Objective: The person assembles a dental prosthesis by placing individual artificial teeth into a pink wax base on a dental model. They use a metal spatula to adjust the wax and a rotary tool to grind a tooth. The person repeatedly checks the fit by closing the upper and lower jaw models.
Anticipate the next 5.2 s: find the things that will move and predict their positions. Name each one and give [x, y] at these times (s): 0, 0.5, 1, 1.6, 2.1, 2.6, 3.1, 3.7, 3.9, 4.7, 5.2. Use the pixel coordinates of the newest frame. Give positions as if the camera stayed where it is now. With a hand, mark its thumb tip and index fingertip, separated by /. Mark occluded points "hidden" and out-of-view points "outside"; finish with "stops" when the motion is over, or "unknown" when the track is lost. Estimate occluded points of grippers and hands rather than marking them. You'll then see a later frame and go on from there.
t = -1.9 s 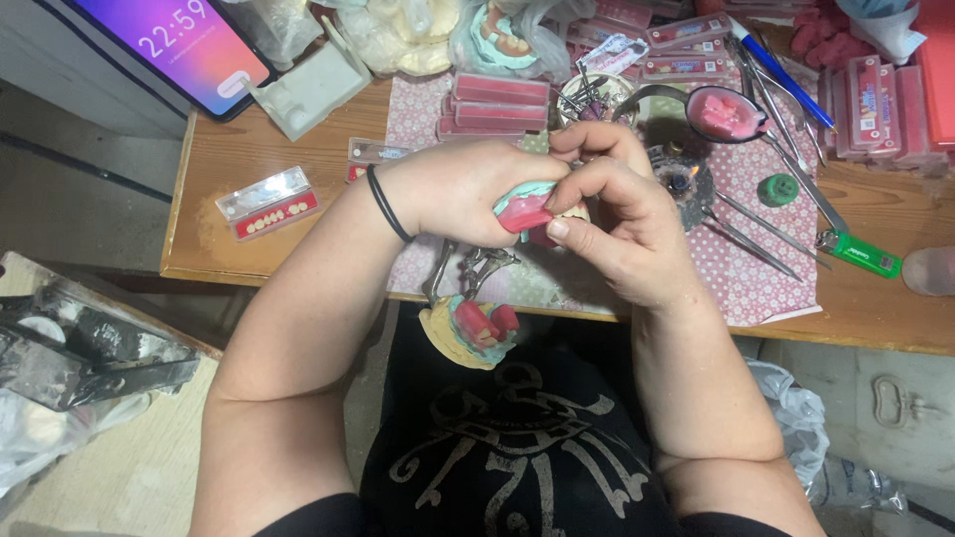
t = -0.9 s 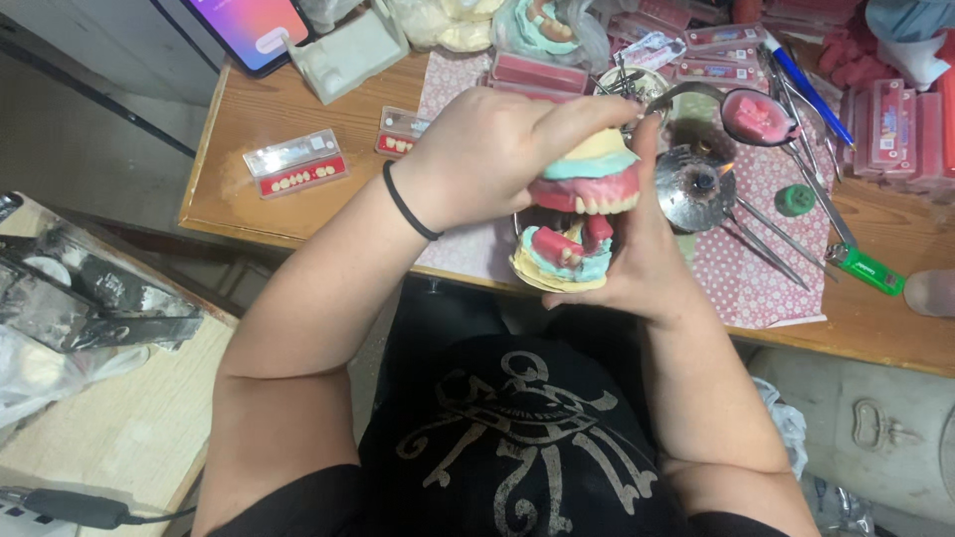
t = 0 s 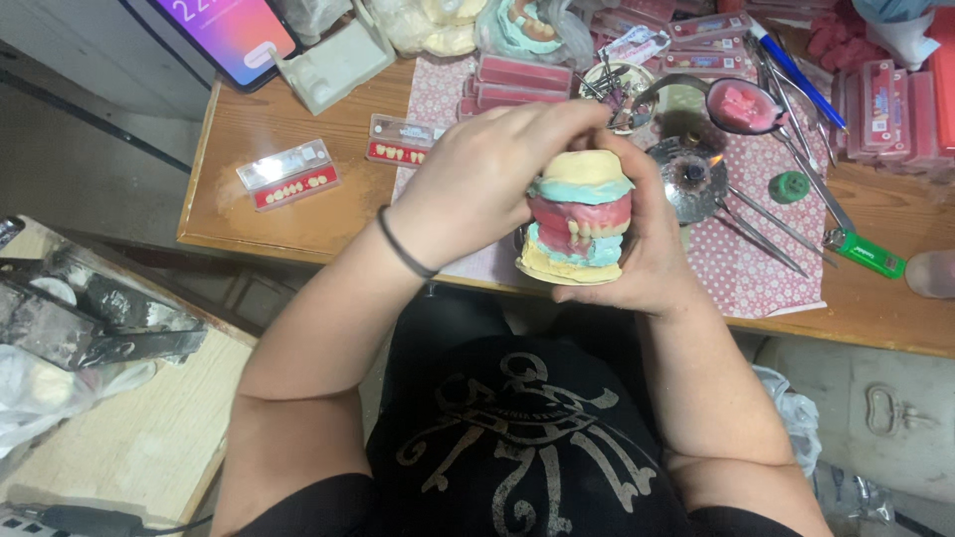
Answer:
hinged upper and lower jaw dental model: [579, 216] [591, 209] [592, 213] [595, 210] [599, 209] [597, 207] [578, 212] stops
left hand: [555, 183]/[599, 116] [571, 202]/[591, 144] [578, 208]/[591, 163] [579, 209]/[600, 170] [583, 204]/[609, 160] [571, 200]/[599, 165] [532, 223]/[555, 220] [549, 219]/[555, 223] [546, 216]/[553, 218] [546, 217]/[547, 219] [545, 226]/[553, 225]
right hand: [565, 299]/[604, 140] [565, 288]/[623, 130] [563, 290]/[624, 133] [561, 285]/[629, 130] [563, 282]/[630, 127] [558, 279]/[624, 129] [548, 289]/[607, 134] [547, 286]/[597, 135] [545, 285]/[598, 138] [548, 289]/[602, 138] [547, 292]/[601, 140]

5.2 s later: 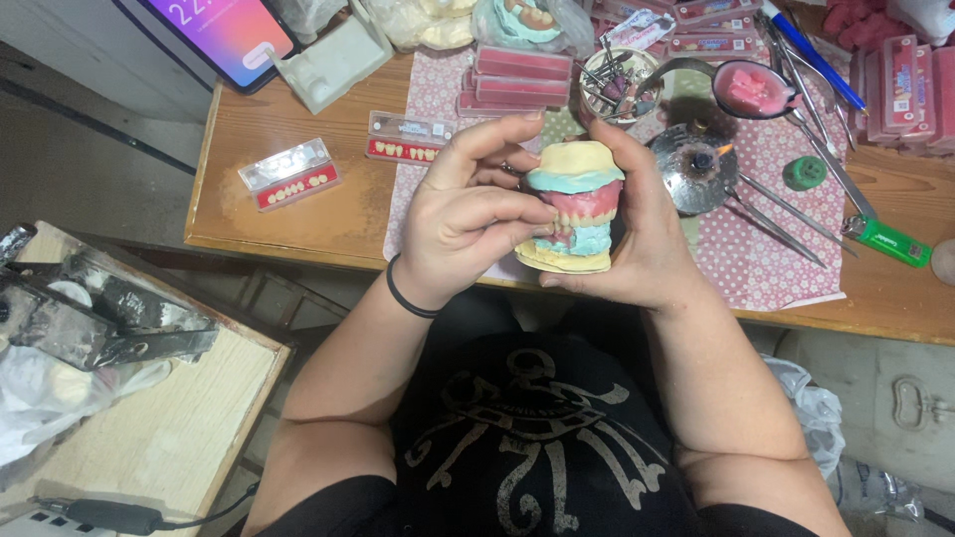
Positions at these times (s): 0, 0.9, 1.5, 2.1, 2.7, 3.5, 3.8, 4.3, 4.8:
left hand: [544, 219]/[551, 218] [552, 198]/[598, 170] [556, 201]/[605, 180] [559, 202]/[609, 182] [543, 201]/[596, 174] [532, 222]/[545, 218] [541, 229]/[557, 216] [539, 217]/[553, 216] [532, 202]/[543, 170]

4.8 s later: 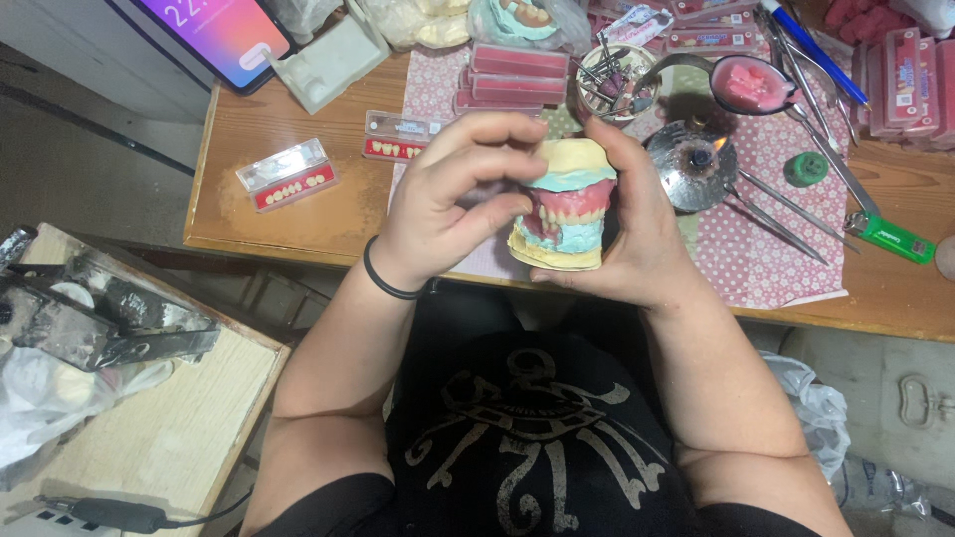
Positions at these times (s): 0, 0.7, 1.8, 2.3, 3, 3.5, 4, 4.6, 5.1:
hinged upper and lower jaw dental model: [567, 204] [570, 203] [558, 206] [562, 206] [575, 193] [589, 195] [585, 193] [556, 184] [560, 183]
small artificial tooth: hidden hidden hidden hidden hidden hidden [565, 193] [532, 159] [537, 158]
left hand: [528, 201]/[538, 168] [546, 202]/[575, 163] [522, 198]/[563, 155] [523, 195]/[570, 157] [542, 188]/[576, 133] [559, 187]/[591, 141] [561, 175]/[590, 132] [531, 174]/[508, 158] [550, 168]/[526, 163]
right hand: [538, 280]/[595, 126] [537, 272]/[596, 124] [529, 259]/[586, 136] [526, 267]/[592, 130] [559, 263]/[612, 132] [575, 264]/[622, 132] [573, 260]/[626, 123] [547, 273]/[609, 123] [547, 275]/[610, 127]

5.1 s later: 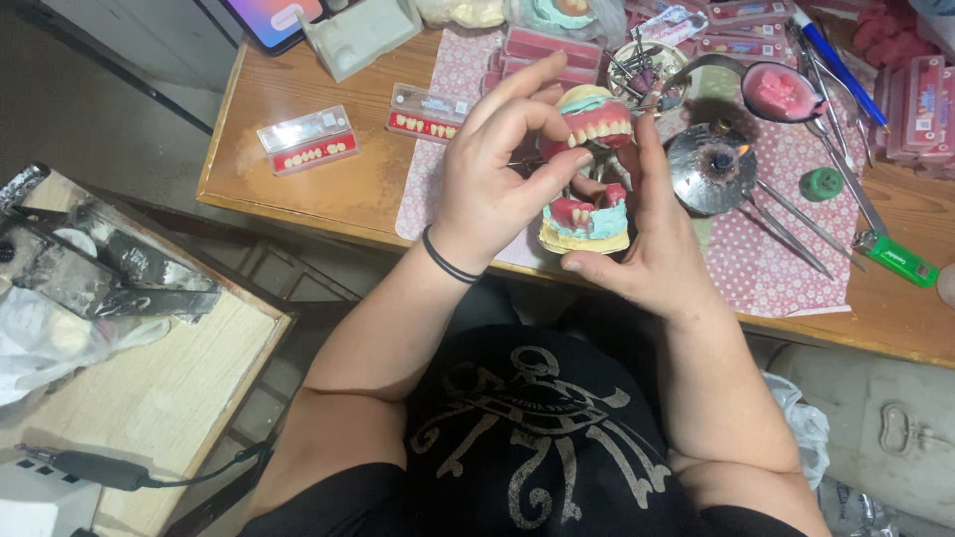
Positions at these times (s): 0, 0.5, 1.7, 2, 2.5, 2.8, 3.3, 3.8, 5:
small artificial tooth: [571, 142] [569, 144] [350, 337] [259, 342] [233, 355] [218, 362] [193, 375] [236, 434] [214, 509]
dark gray rotary tool handpiece: [97, 468] [97, 468] [97, 468] [97, 468] [101, 401] [122, 420] outside outside outside
left hand: [583, 152]/[560, 145] [580, 153]/[557, 146] [338, 359]/[329, 359] [248, 363]/[236, 360] [172, 331]/[176, 334] [185, 330]/[188, 290] [194, 375]/[186, 370] [241, 428]/[224, 437] [214, 513]/[207, 497]
right hand: [566, 261]/[645, 118] [567, 263]/[644, 118] [360, 320]/[369, 320] [269, 327]/[283, 331] [197, 339]/[146, 267] [230, 325]/[197, 281] [248, 375]/[237, 359] [260, 397]/[267, 387] [251, 473]/[306, 423]

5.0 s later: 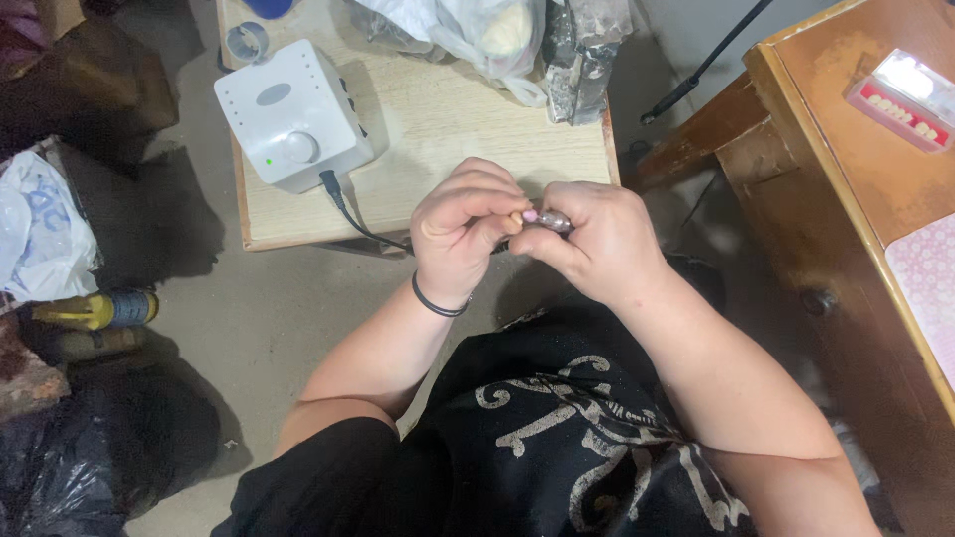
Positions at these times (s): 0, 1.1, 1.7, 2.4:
small artificial tooth: [516, 219] [522, 203] stops
left hand: [523, 217]/[526, 203] [526, 205]/[525, 196] stops
right hand: [509, 235]/[558, 233] [518, 212]/[561, 223] [521, 207]/[561, 217] [523, 204]/[553, 223]

